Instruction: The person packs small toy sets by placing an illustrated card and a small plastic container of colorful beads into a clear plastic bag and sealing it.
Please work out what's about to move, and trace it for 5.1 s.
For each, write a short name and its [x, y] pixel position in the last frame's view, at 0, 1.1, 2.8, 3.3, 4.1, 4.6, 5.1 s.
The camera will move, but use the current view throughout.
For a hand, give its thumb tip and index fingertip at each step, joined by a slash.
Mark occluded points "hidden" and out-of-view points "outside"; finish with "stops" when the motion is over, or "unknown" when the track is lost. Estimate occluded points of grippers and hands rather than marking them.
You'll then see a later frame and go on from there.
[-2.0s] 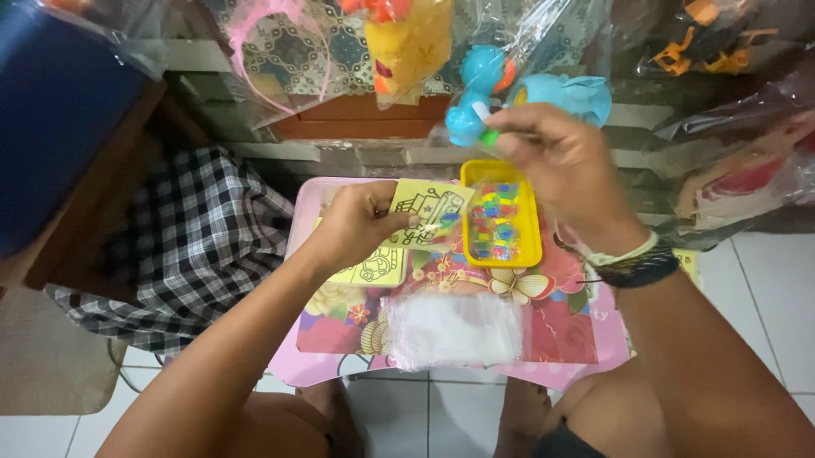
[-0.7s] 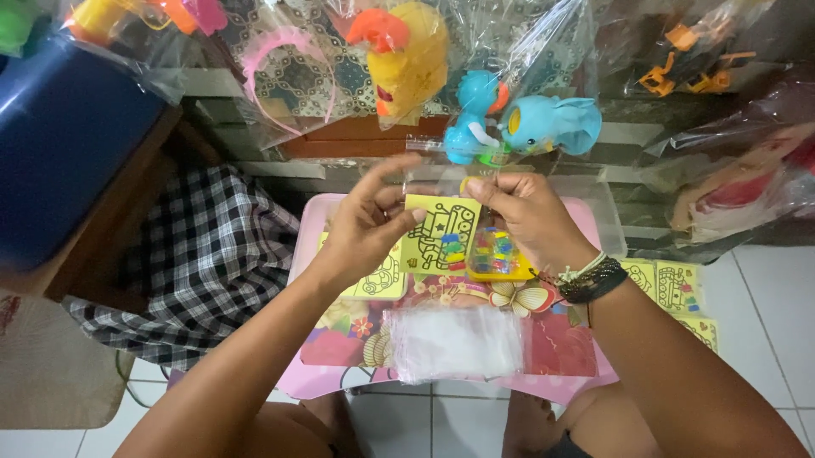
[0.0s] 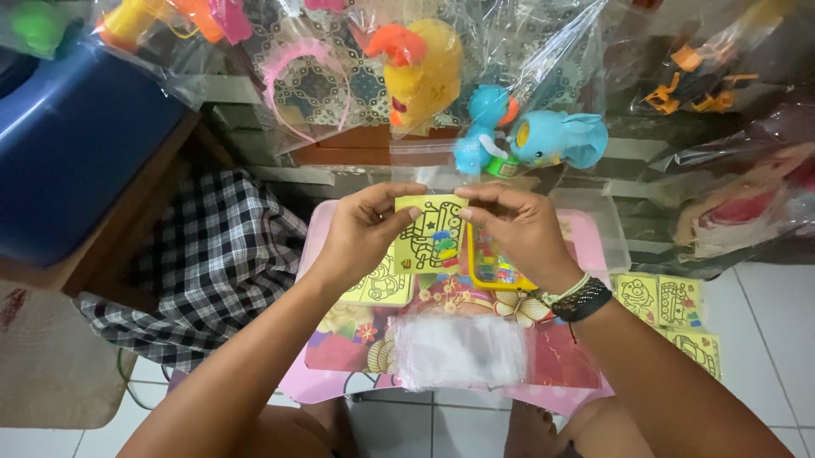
bagged yellow train card with beads: [428, 234] [431, 236] [649, 373] [615, 395] [623, 351] stops
clear plastic bag: hidden hidden hidden hidden [417, 360] [417, 360] [430, 345]
left hand: [414, 215]/[420, 187] [409, 221]/[408, 212] unknown
right hand: [463, 214]/[461, 192] [468, 215]/[467, 211] [687, 382]/[682, 384] [642, 386]/[638, 390] [643, 302]/[645, 296] [415, 356]/[405, 310] [432, 311]/[426, 312]

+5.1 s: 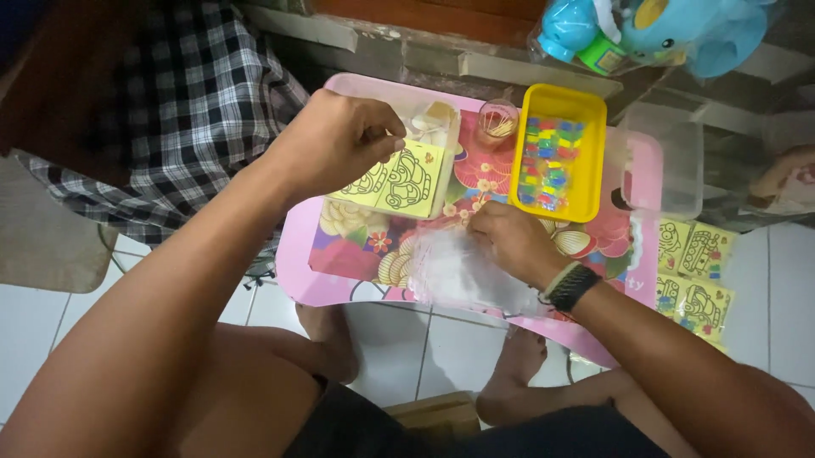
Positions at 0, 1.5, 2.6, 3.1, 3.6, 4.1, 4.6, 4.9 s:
clear plastic bag: [461, 265] [507, 158] [386, 73] [377, 68] [373, 57] [397, 65] [470, 119] [482, 135]
yellow card with car drawing: [411, 178] [411, 178] [411, 178] [411, 178] [371, 170] [522, 121] [619, 16] [588, 63]
left hand: [390, 145]/[402, 136] [507, 182]/[506, 163] [373, 119]/[367, 95] [352, 121]/[351, 94] [342, 108]/[340, 79] [386, 114]/[382, 103] [474, 156]/[475, 128] [485, 155]/[491, 127]
right hand: [475, 232]/[467, 232] [535, 203]/[566, 123] [461, 168]/[454, 148] [389, 190]/[410, 151] [400, 168]/[406, 152] [599, 124]/[598, 126] [684, 36]/[682, 56] [657, 68]/[652, 83]

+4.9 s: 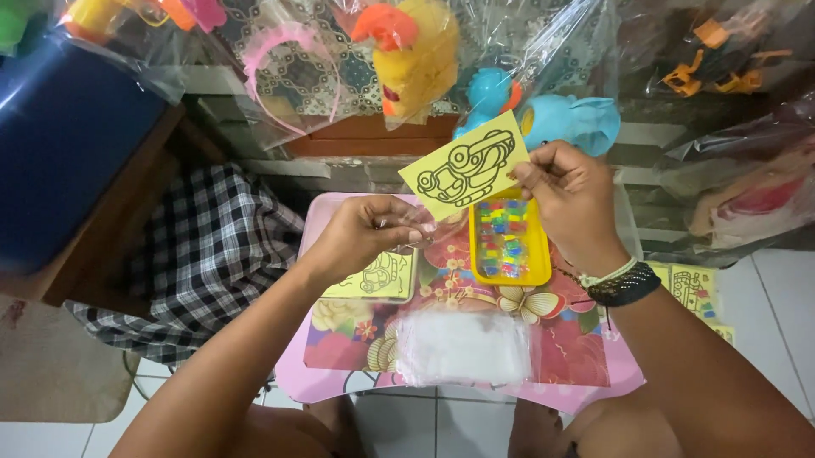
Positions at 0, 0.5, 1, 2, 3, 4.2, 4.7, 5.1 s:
clear plastic bag: [423, 221] [430, 223] [429, 231] [422, 227] [384, 195] [422, 222] [426, 232] [385, 196]
yellow card with car drawing: [465, 167] [494, 166] [448, 211] [417, 232] [382, 212] [420, 227] [424, 238] [388, 206]
small pack of colorful beads: hidden hidden hidden hidden [487, 228] [475, 185] [448, 222] [402, 212]
left hand: [418, 237]/[421, 215] [428, 239]/[437, 219] [425, 243]/[428, 229] [404, 243]/[410, 229] [375, 225]/[376, 212] [407, 243]/[408, 229] [415, 253]/[421, 237] [387, 220]/[381, 208]
right hand: [519, 162]/[520, 171] [546, 158]/[546, 163] [488, 202]/[491, 187] [480, 189]/[478, 196] [491, 240]/[488, 240] [501, 174]/[500, 173] [464, 222]/[456, 217] [487, 182]/[481, 174]

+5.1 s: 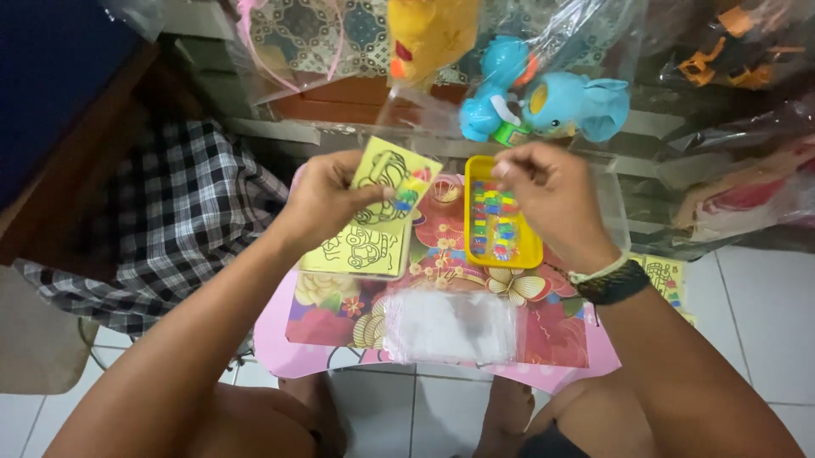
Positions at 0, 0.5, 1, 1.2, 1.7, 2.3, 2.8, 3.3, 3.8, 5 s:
clear plastic bag: [395, 172] [372, 169] [361, 164] [361, 160] [416, 191] [447, 214] [450, 219] [442, 210] [454, 226] [458, 219]
yellow card with car drawing: [391, 184] [367, 182] [357, 176] [358, 173] [412, 197] [445, 219] [449, 222] [440, 213] [452, 230] [457, 225]
small pack of colorful beads: [410, 191] [386, 191] [373, 184] [375, 181] [426, 209] [457, 232] [464, 239] [454, 233] [459, 251] [452, 247]
wooden toothpick: hidden hidden hidden [447, 190] [500, 157] [497, 184] [473, 213] hidden hidden hidden
left hand: [394, 198]/[389, 185] [367, 199]/[360, 187] [355, 193]/[346, 185] [357, 185]/[353, 173] [398, 207]/[400, 195] [436, 233]/[440, 215] [443, 240]/[449, 224] [447, 226]/[440, 212] [455, 209]/[459, 196] [449, 199]/[462, 181]
right hand: [502, 168]/[496, 159] [444, 192]/[448, 180] [452, 173]/[452, 176] [453, 179]/[454, 179] [534, 164]/[536, 153] [520, 173]/[513, 173] [484, 208]/[482, 199] [487, 193]/[491, 165] [483, 210]/[481, 205] [496, 178]/[481, 181]

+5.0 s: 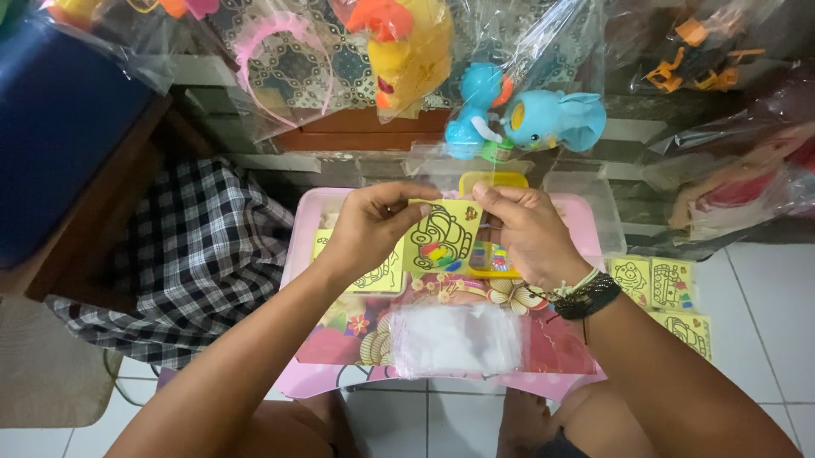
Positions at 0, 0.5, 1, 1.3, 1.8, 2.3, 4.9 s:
clear plastic bag: [443, 229] [430, 227] [430, 229] [428, 229] [437, 233] [443, 224] [608, 333]
yellow card with car drawing: [443, 235] [430, 233] [430, 232] [428, 230] [437, 233] [443, 224] [608, 333]
small pack of colorful beads: [439, 256] [431, 252] [431, 251] [429, 246] [436, 251] [443, 244] [600, 351]
left hand: [432, 212]/[443, 194] [419, 210]/[424, 187] [419, 217]/[422, 191] [412, 217]/[415, 199] [420, 214]/[415, 207] [416, 216]/[409, 210] unknown
right hand: [476, 188]/[464, 192] [455, 215]/[455, 198] [462, 213]/[460, 192] [465, 213]/[462, 195] [470, 216]/[470, 214] [470, 215]/[472, 202] [627, 339]/[630, 341]

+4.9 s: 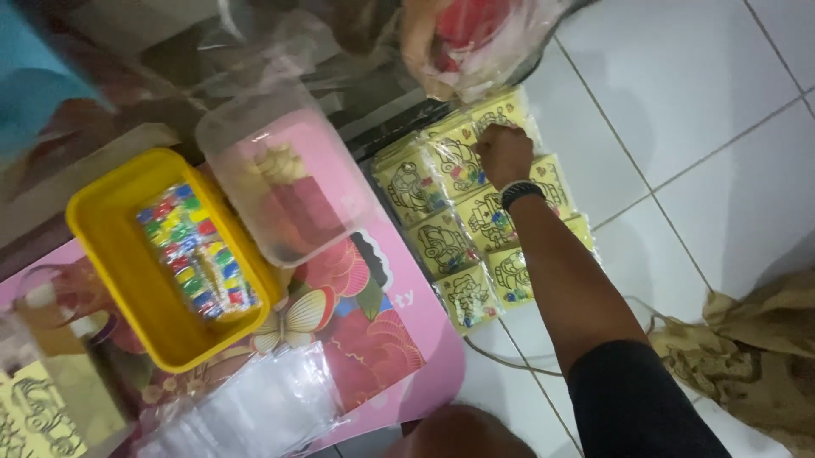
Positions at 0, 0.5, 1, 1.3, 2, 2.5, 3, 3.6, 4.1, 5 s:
clear plastic bag: [456, 155] [351, 161] stops
yellow card with car drawing: [456, 155] [351, 161] stops
clear plastic bag: hidden [182, 394] [182, 394] [182, 394] [166, 354] outside outside outside outside outside
right hand: [478, 145]/[482, 145] [382, 148]/[382, 143] [210, 373]/[181, 342] [239, 345]/[207, 300] [176, 310]/[162, 314] [31, 392]/[43, 372] outside outside outside outside

